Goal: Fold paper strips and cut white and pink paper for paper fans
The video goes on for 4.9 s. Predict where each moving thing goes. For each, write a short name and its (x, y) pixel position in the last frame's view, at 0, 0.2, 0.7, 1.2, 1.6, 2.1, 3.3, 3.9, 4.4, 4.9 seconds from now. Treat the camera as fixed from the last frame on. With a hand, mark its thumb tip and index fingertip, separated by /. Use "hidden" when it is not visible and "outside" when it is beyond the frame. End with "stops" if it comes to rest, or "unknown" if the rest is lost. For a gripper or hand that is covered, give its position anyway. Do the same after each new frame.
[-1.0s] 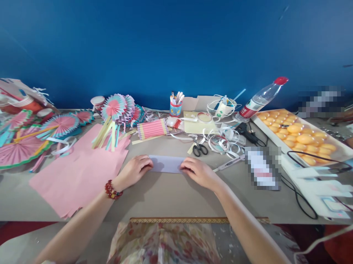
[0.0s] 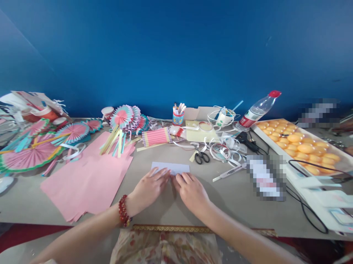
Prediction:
pale lavender paper strip: (170, 169) (171, 169) (170, 171) (169, 170) (168, 163) (176, 164) (168, 173) stops
left hand: (164, 184)/(172, 178) (170, 203)/(172, 177) (153, 201)/(156, 177) (152, 200)/(154, 176) (160, 185)/(163, 173) (161, 167)/(167, 162) (158, 173)/(158, 175) (156, 170)/(156, 172) stops
right hand: (179, 184)/(173, 180) (178, 187)/(171, 177) (192, 188)/(186, 179) (178, 179)/(178, 178) (174, 177)/(175, 175) (186, 174)/(185, 170) (181, 177)/(177, 178) stops

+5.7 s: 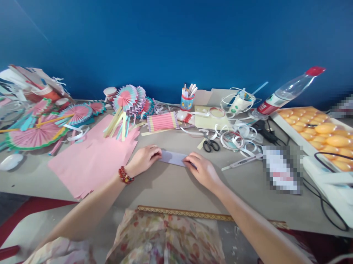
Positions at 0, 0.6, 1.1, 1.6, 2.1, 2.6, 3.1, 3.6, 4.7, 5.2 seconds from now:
left hand: (161, 155)/(161, 158) (161, 155)/(160, 158) (161, 154)/(160, 158) (161, 155)/(160, 158) (161, 155)/(160, 158) (161, 154)/(160, 158) (161, 154)/(160, 158) (178, 193)/(182, 162) (158, 181)/(161, 159) (153, 168)/(154, 157)
right hand: (187, 162)/(184, 164) (187, 162)/(184, 164) (189, 163)/(186, 164) (194, 163)/(192, 164) (194, 163)/(192, 165) (194, 163)/(190, 164) (195, 165)/(185, 163) (191, 170)/(184, 163) (208, 164)/(202, 156) (190, 165)/(188, 165)

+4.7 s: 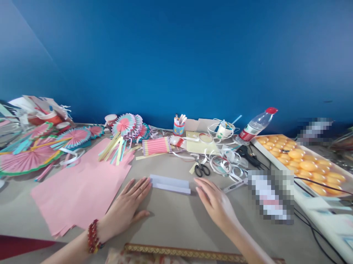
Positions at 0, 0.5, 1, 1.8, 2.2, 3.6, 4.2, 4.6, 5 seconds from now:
pale lavender paper strip: (170, 184) (169, 180) (174, 179) (171, 188) (167, 191) (164, 185) stops
left hand: (149, 211)/(153, 184) (144, 195)/(147, 182) (166, 185)/(170, 187) (162, 190)/(161, 193) (158, 195)/(156, 197) (154, 179)/(154, 183) stops
right hand: (199, 189)/(193, 181) (182, 191)/(180, 191) (174, 192)/(175, 190) (180, 192)/(178, 194) (179, 197)/(180, 203) (177, 186)/(177, 188) stops

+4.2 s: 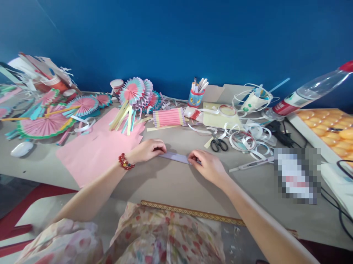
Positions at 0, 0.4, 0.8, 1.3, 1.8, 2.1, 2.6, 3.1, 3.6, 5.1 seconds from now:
left hand: (165, 151)/(165, 155) (165, 152)/(165, 156) (164, 152)/(165, 156) (164, 152)/(165, 157) (164, 152)/(165, 156) (163, 151)/(165, 156) (163, 152)/(165, 156) (164, 152)/(165, 156) (162, 152)/(175, 152) (160, 178)/(165, 155)
right hand: (191, 160)/(191, 161) (191, 160)/(191, 161) (191, 160)/(191, 161) (191, 160)/(192, 160) (195, 160)/(194, 161) (195, 160)/(194, 162) (195, 160)/(194, 162) (196, 161)/(194, 163) (197, 161)/(184, 157) (206, 174)/(201, 165)

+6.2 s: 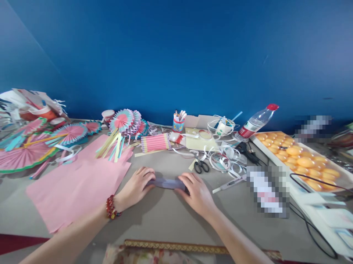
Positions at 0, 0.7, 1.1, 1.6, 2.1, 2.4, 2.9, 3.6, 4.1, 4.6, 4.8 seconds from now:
pale lavender paper strip: (168, 183) (163, 176) (161, 177) (163, 179) (157, 189) (161, 195) stops
left hand: (154, 183)/(155, 182) (146, 174)/(149, 172) (164, 178)/(168, 179) (165, 174)/(167, 177) (160, 204)/(165, 204) (152, 195)/(154, 196) (150, 195)/(150, 199) (146, 190)/(144, 193) (147, 189)/(144, 194) (146, 190)/(143, 192) (146, 190)/(144, 191)
right hand: (179, 188)/(178, 180) (185, 185)/(183, 187) (174, 205)/(170, 204) (172, 208)/(173, 189) (176, 194)/(172, 195) (176, 198)/(173, 200) (178, 195)/(178, 198) (179, 192)/(181, 193) stops

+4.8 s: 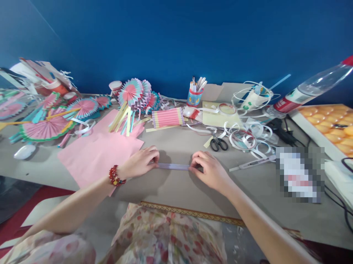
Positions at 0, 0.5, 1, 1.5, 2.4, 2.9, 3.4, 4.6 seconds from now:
left hand: (158, 163)/(156, 163) (154, 165)/(171, 166) (152, 164)/(171, 166) (152, 164)/(171, 166) (160, 170)/(171, 163) (159, 194)/(163, 164) (170, 200)/(174, 165) (159, 189)/(160, 163)
right hand: (191, 167)/(194, 169) (193, 167)/(195, 170) (194, 166)/(196, 169) (195, 167)/(196, 169) (190, 173)/(178, 169) (190, 173)/(178, 169) (190, 174)/(178, 169) (195, 179)/(188, 167)

